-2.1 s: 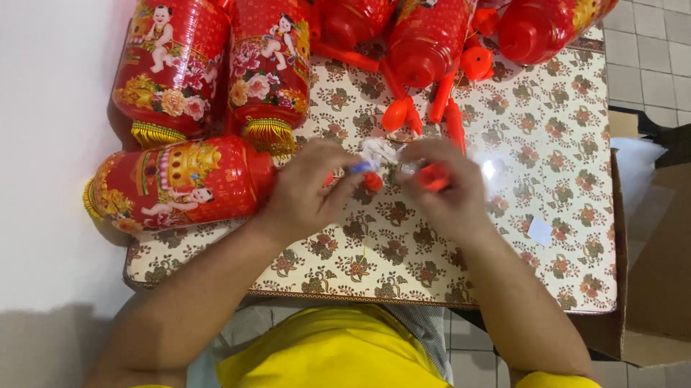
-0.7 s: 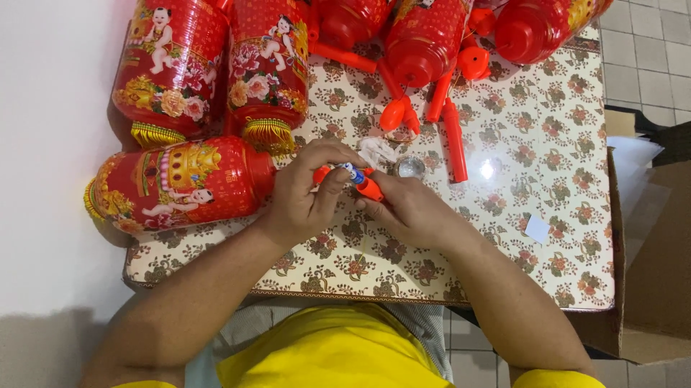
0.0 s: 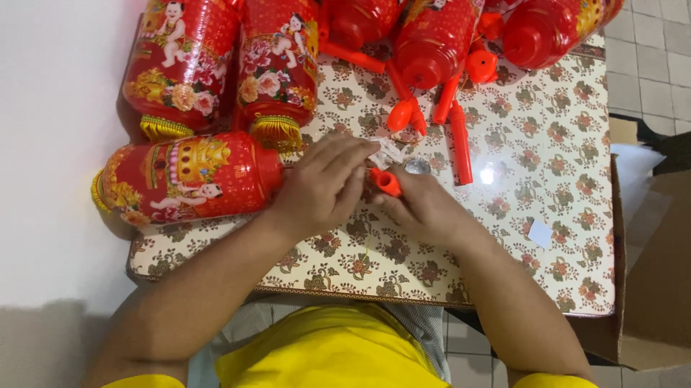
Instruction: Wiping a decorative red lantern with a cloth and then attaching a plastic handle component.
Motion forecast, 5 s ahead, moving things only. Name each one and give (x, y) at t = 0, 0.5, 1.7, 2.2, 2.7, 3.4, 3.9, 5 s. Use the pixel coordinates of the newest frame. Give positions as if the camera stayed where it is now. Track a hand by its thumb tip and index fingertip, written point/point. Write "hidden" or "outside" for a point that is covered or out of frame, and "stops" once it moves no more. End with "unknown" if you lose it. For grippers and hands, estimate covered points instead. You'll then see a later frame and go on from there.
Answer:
red plastic handle tube: (390, 185) (415, 175) (397, 184) (399, 186) (404, 182) (398, 191) (406, 184) (392, 190)
red plastic handle tip: (374, 174) (375, 193) (364, 179) (370, 181) (368, 180) (373, 198) (383, 173) (375, 203)
left hand: (363, 172)/(380, 150) (355, 207)/(371, 189) (375, 188)/(368, 172) (375, 186)/(375, 172) (376, 186)/(375, 166) (364, 187)/(364, 194) (373, 184)/(377, 179) (373, 209)/(373, 217)
right hand: (373, 199)/(377, 196) (407, 183)/(398, 179) (387, 193)/(388, 169) (382, 196)/(379, 173) (389, 198)/(396, 167) (403, 200)/(396, 193) (401, 211)/(402, 171) (404, 196)/(417, 204)

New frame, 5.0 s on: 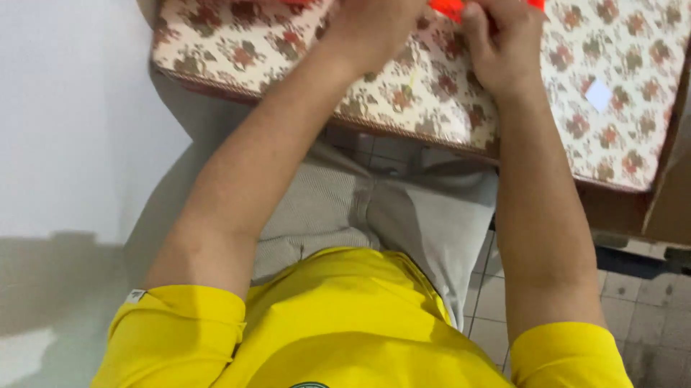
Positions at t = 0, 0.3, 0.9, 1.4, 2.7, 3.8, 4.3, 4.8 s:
red plastic handle tube: (451, 8) outside (470, 9) (469, 9) (472, 8) outside outside outside
left hand: outside/(435, 10) outside outside outside (442, 10)/outside outside outside outside
right hand: (465, 12)/(475, 31) outside (457, 2)/outside (456, 4)/outside (461, 4)/outside outside outside outside

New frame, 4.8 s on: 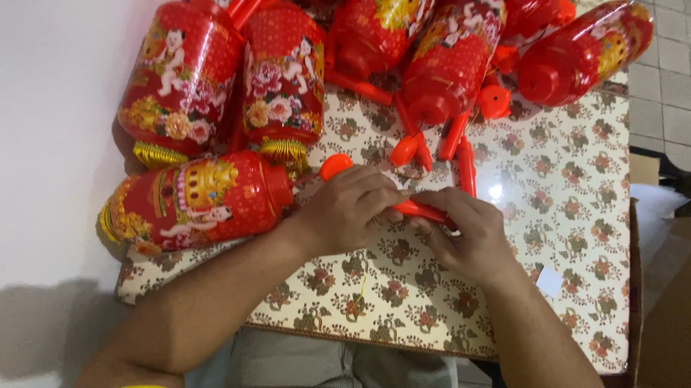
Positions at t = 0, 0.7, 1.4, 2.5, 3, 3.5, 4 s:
red plastic handle tube: (425, 212) (421, 216) (420, 220) (417, 213) (421, 212) (428, 216) (450, 215)
round red plastic lantern cap: (336, 167) (336, 167) (336, 167) (336, 167) (336, 167) (334, 163) (325, 182)
left hand: (408, 216)/(398, 206) (407, 225)/(402, 209) (402, 224)/(396, 209) (398, 218)/(395, 206) (402, 219)/(397, 203) (405, 222)/(399, 197) (417, 226)/(406, 208)
right hand: (409, 216)/(410, 200) (407, 220)/(404, 206) (406, 217)/(400, 204) (403, 214)/(399, 200) (408, 217)/(405, 198) (415, 219)/(417, 202) (437, 237)/(439, 204)

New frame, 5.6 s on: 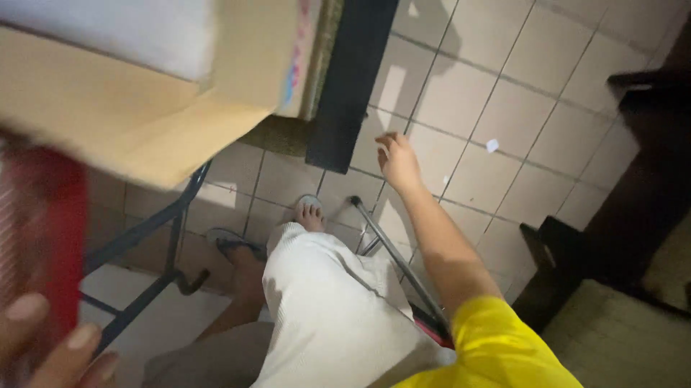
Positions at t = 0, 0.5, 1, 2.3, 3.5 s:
red plastic handle tube: hidden hidden hidden (70, 274) (86, 198)
black and orange battery: hidden hidden hidden (47, 253) (79, 180)
right hand: (382, 147)/(379, 138) (358, 148)/(359, 135) (398, 124)/(402, 118) (77, 220)/(60, 223) (123, 201)/(109, 198)

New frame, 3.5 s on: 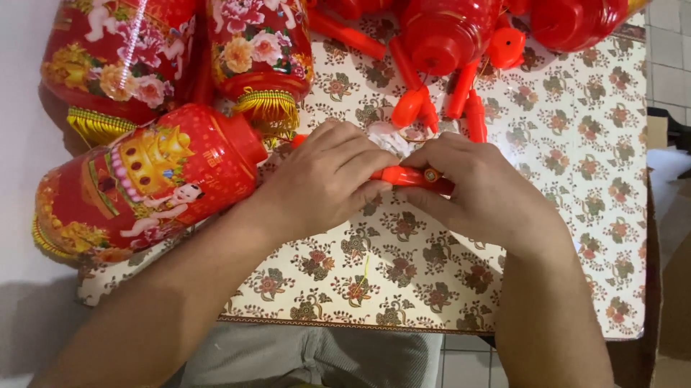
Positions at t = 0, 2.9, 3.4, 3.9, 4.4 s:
black and orange battery: (432, 175) hidden (395, 172) (391, 173) (404, 155)
left hand: (390, 187)/(394, 159) (379, 191)/(402, 158) (392, 204)/(398, 161) (380, 188)/(388, 166) (395, 171)/(413, 151)

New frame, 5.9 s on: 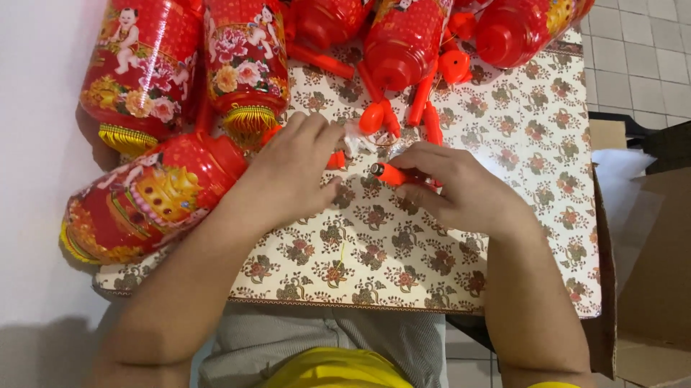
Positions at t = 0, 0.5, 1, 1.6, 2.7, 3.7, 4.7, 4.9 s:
red plastic handle tip: (336, 161) (359, 165) (366, 168) (359, 164) (362, 169) (352, 174) (359, 171) (357, 172)
left hand: (334, 182)/(345, 138) (366, 172)/(371, 154) (372, 182)/(374, 156) (366, 172)/(379, 154) (368, 181)/(359, 174) (363, 184)/(354, 178) (366, 186)/(370, 161) (367, 185)/(363, 165)
right hand: (398, 188)/(387, 173) (393, 183)/(385, 163) (393, 181)/(386, 162) (387, 170)/(383, 159) (388, 178)/(385, 162) (388, 178)/(393, 181) (389, 178)/(389, 164) (392, 174)/(386, 162)

